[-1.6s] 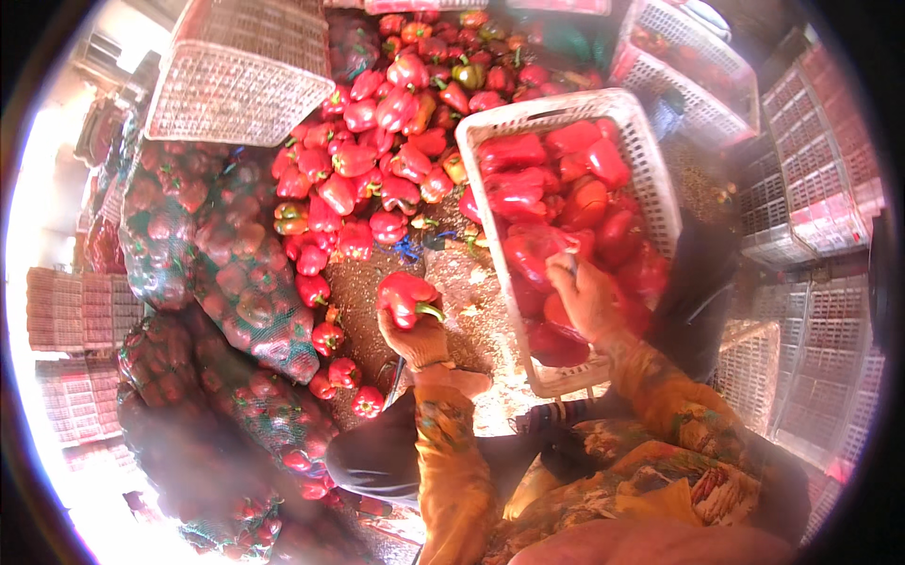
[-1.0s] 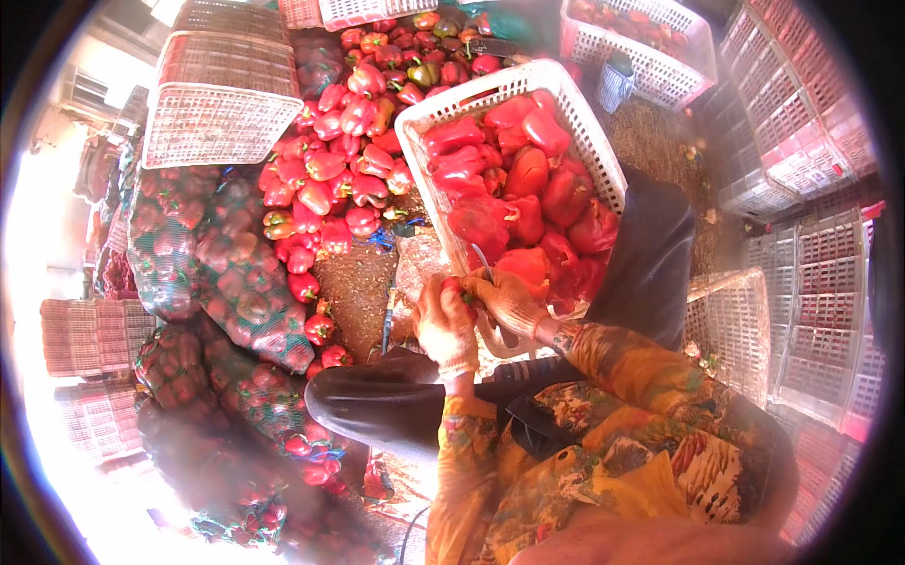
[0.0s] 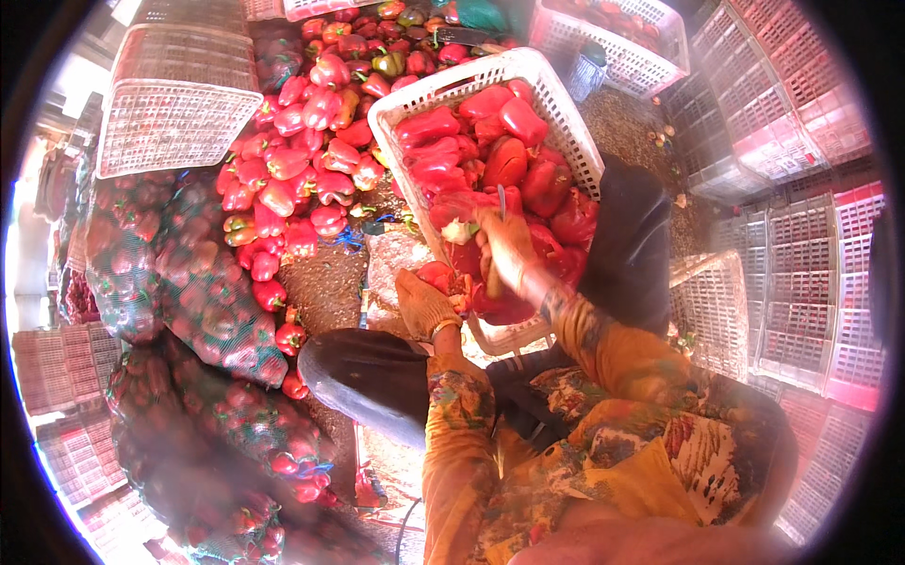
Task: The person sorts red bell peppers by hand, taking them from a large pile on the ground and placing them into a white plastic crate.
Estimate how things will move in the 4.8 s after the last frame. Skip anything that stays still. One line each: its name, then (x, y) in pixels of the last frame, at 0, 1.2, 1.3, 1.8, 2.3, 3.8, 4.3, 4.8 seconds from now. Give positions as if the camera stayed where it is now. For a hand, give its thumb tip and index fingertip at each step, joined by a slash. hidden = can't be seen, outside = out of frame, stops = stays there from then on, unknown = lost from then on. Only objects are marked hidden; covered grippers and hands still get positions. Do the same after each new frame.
small curved knife: (502, 203) (501, 120) (501, 113) hidden hidden (456, 194) (454, 261) (459, 267)
red bell pepper with long stem: (437, 282) (487, 181) stops
lobed red bell pepper: hidden hidden hidden hidden (308, 330) (362, 271) (439, 292) (434, 291)
left hand: (392, 273)/(405, 276) (490, 204)/(478, 177) (431, 219)/(427, 205) (278, 314)/(259, 329) (309, 315)/(310, 321) (382, 268)/(333, 267) (411, 280)/(406, 272) (394, 272)/(406, 280)
right hand: (470, 223)/(464, 235) (517, 136)/(516, 127) (496, 129)/(500, 130) (511, 166)/(514, 163) (500, 165)/(506, 162) (448, 218)/(452, 215) (451, 281)/(450, 276) (460, 285)/(457, 279)

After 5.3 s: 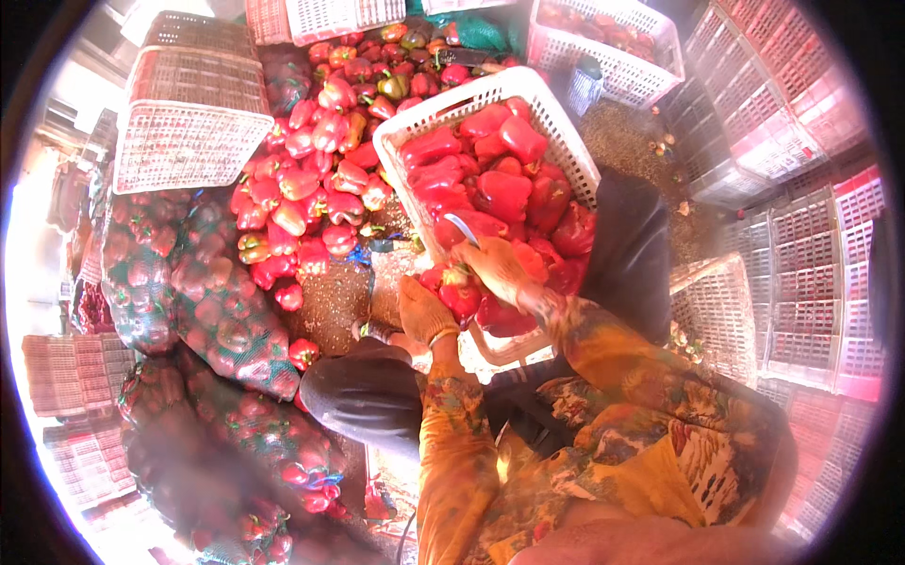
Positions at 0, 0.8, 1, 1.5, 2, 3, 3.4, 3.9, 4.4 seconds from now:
small curved knife: (461, 230) (588, 116) (511, 83) (473, 138) (486, 134) (439, 287) (460, 275) (440, 233) (457, 304)
lobed red bell pepper: (452, 290) (446, 159) (455, 158) (474, 155) stops
elongated red bell pepper: (298, 182) (298, 182) (298, 182) (298, 182) (319, 201) (440, 307) (442, 293) (445, 302) (434, 301)
left hand: (405, 278)/(414, 281) (475, 164)/(459, 142) (498, 150)/(489, 129) (304, 199)/(301, 205) (311, 211)/(302, 213) (412, 297)/(403, 291) (417, 279)/(419, 282) (407, 287)/(410, 282) (403, 288)/(407, 280)
right hand: (462, 246)/(461, 258) (572, 133)/(558, 126) (495, 96)/(493, 113) (465, 150)/(464, 160) (474, 146)/(474, 157) (441, 301)/(446, 299) (459, 287)/(455, 290) (439, 247)/(443, 256) (459, 316)/(456, 308)

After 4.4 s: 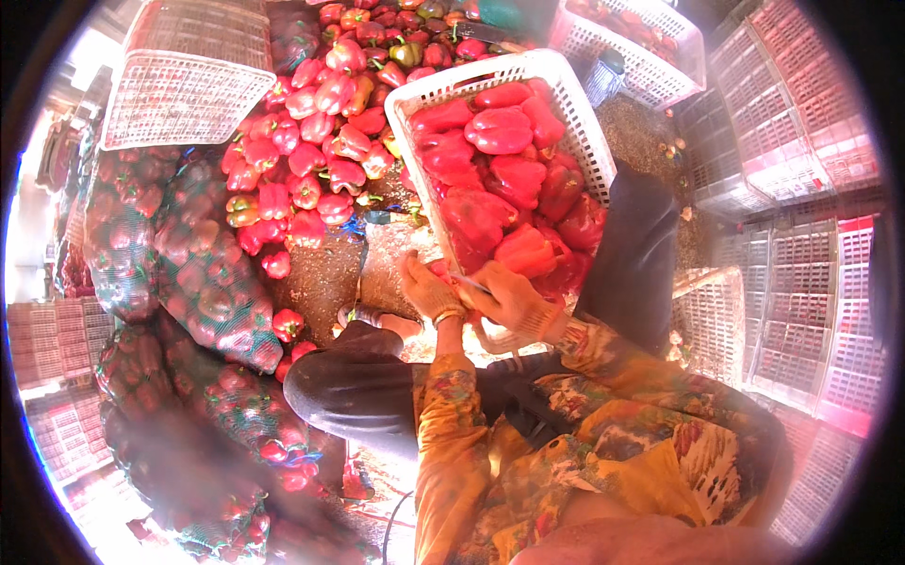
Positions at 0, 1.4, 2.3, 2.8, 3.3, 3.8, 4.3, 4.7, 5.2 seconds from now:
small curved knife: (468, 282) (559, 294) (607, 277) (579, 271) (748, 304) (652, 195) (556, 219) (536, 221) (503, 224)
elongated red bell pepper: (443, 277) (574, 258) (602, 263) (558, 252) (568, 247) (581, 247) stops
large red bell pepper: (335, 95) (335, 95) (335, 95) (335, 95) (335, 95) (335, 95) (335, 95) (350, 86) (337, 153)
left hand: (409, 259)/(414, 251) (546, 248)/(538, 230) (569, 253)/(573, 261) (531, 254)/(525, 241) (557, 246)/(542, 217) (558, 246)/(552, 228) (389, 185)/(382, 182) (363, 96)/(325, 74) (329, 151)/(323, 149)
right hand: (469, 295)/(467, 286) (566, 321)/(572, 284) (603, 298)/(585, 288) (572, 290)/(581, 265) (731, 308)/(722, 299) (634, 204)/(623, 219) (551, 219)/(556, 224) (555, 259)/(554, 260) (552, 234)/(552, 237)

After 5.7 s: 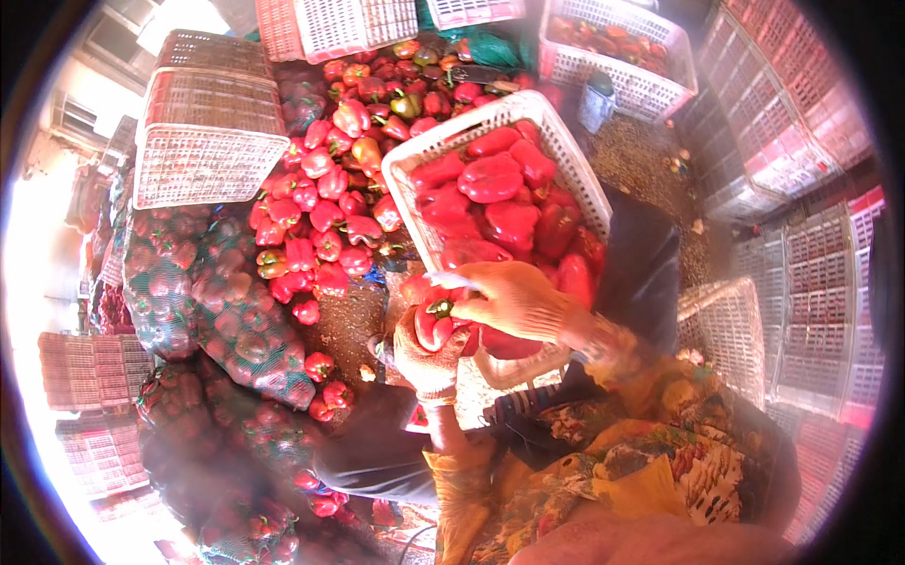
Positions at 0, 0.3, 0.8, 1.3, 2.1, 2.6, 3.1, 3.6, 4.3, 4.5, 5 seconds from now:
small curved knife: (450, 281) (468, 305) (483, 327) (487, 264) (675, 318) (591, 168) (555, 155) (541, 165) (515, 183) (506, 190) (512, 257)
large red bell pepper: (441, 321) (463, 335) (468, 327) (471, 321) (424, 199) (555, 182) (551, 173) stops
orange-red bell pepper: hidden hidden hidden hidden hidden hidden hidden hidden (348, 346) (349, 296) (478, 279)
left hand: (469, 329)/(420, 307) (470, 330)/(440, 312) (428, 309)/(446, 315) (425, 307)/(424, 299) (442, 191)/(403, 180) (553, 191)/(535, 171) (389, 273)/(385, 266) (291, 276)/(292, 279) (331, 347)/(335, 344) (332, 319)/(338, 291) (501, 301)/(434, 267)
right hand: (464, 303)/(448, 276) (476, 324)/(468, 308) (488, 335)/(478, 321) (479, 276)/(478, 293) (666, 334)/(654, 323) (589, 182)/(585, 177) (545, 166)/(555, 149) (546, 155)/(567, 142) (544, 158)/(561, 141) (498, 211)/(496, 205) (504, 296)/(507, 251)

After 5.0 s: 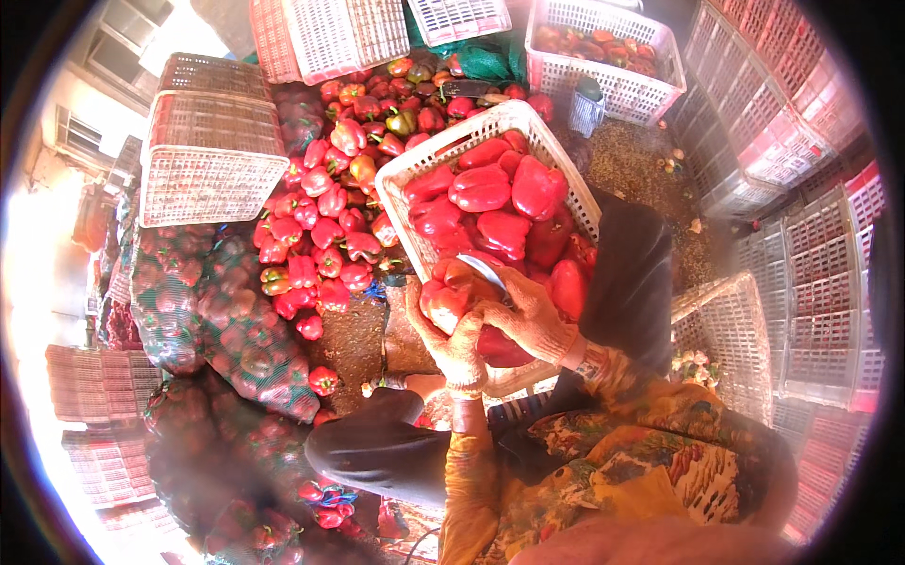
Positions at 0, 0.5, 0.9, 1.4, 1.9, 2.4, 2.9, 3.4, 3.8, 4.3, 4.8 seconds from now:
small curved knife: (482, 270) (496, 318) (512, 275) (527, 304) (560, 303) (519, 311) (520, 316) (528, 297) (530, 306) (561, 281) hidden
orange-red bell pepper: (454, 294) (463, 307) (491, 304) (512, 337) (525, 329) (504, 317) (499, 314) (506, 307) (518, 317) (531, 327) (545, 255)
left hand: (476, 313)/(412, 287) (473, 318)/(422, 300) (487, 322)/(463, 285) (510, 343)/(490, 317) (482, 343)/(502, 323) (466, 308)/(489, 295) (482, 314)/(480, 294) (502, 319)/(474, 291) (523, 339)/(524, 316) (492, 318)/(519, 295) (553, 262)/(532, 231)
right hand: (477, 308)/(476, 265) (506, 342)/(503, 332) (511, 327)/(503, 280) (529, 352)/(513, 299) (551, 346)/(534, 325) (530, 331)/(516, 294) (518, 342)/(505, 303) (515, 341)/(513, 290) (527, 346)/(523, 335) (556, 333)/(552, 334) (709, 324)/(719, 312)

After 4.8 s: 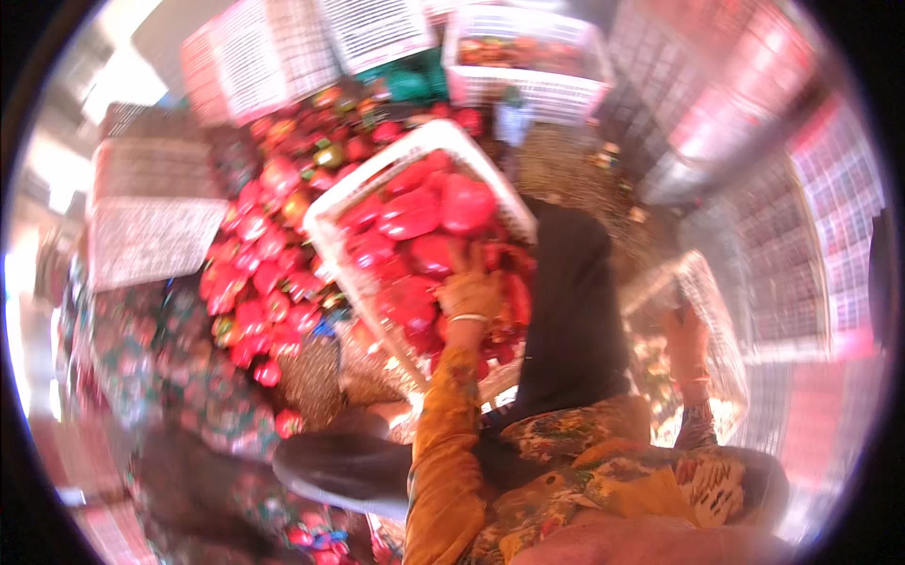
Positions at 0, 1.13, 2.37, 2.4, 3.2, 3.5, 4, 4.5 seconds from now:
small curved knife: hidden (493, 259) (460, 350) (459, 353) (470, 337) (442, 359) (442, 367) (441, 376)
orange-red bell pepper: (488, 268) hidden (496, 301) stops
plump red bell pepper: hidden (293, 336) (362, 384) (371, 376) (452, 361) (427, 379) (424, 386) (429, 372)
left hand: (498, 274)/(474, 246) (313, 341)/(286, 337) (357, 397)/(345, 366) (353, 397)/(344, 364) (465, 363)/(426, 355) (448, 383)/(402, 372) (397, 395)/(401, 379) (397, 361)/(418, 341)
right hand: (665, 312)/(673, 299) (480, 271)/(490, 271) (469, 391)/(465, 363) (466, 386)/(454, 350) (469, 377)/(461, 341) (446, 399)/(435, 356) (446, 374)/(435, 370) (453, 401)/(426, 361)

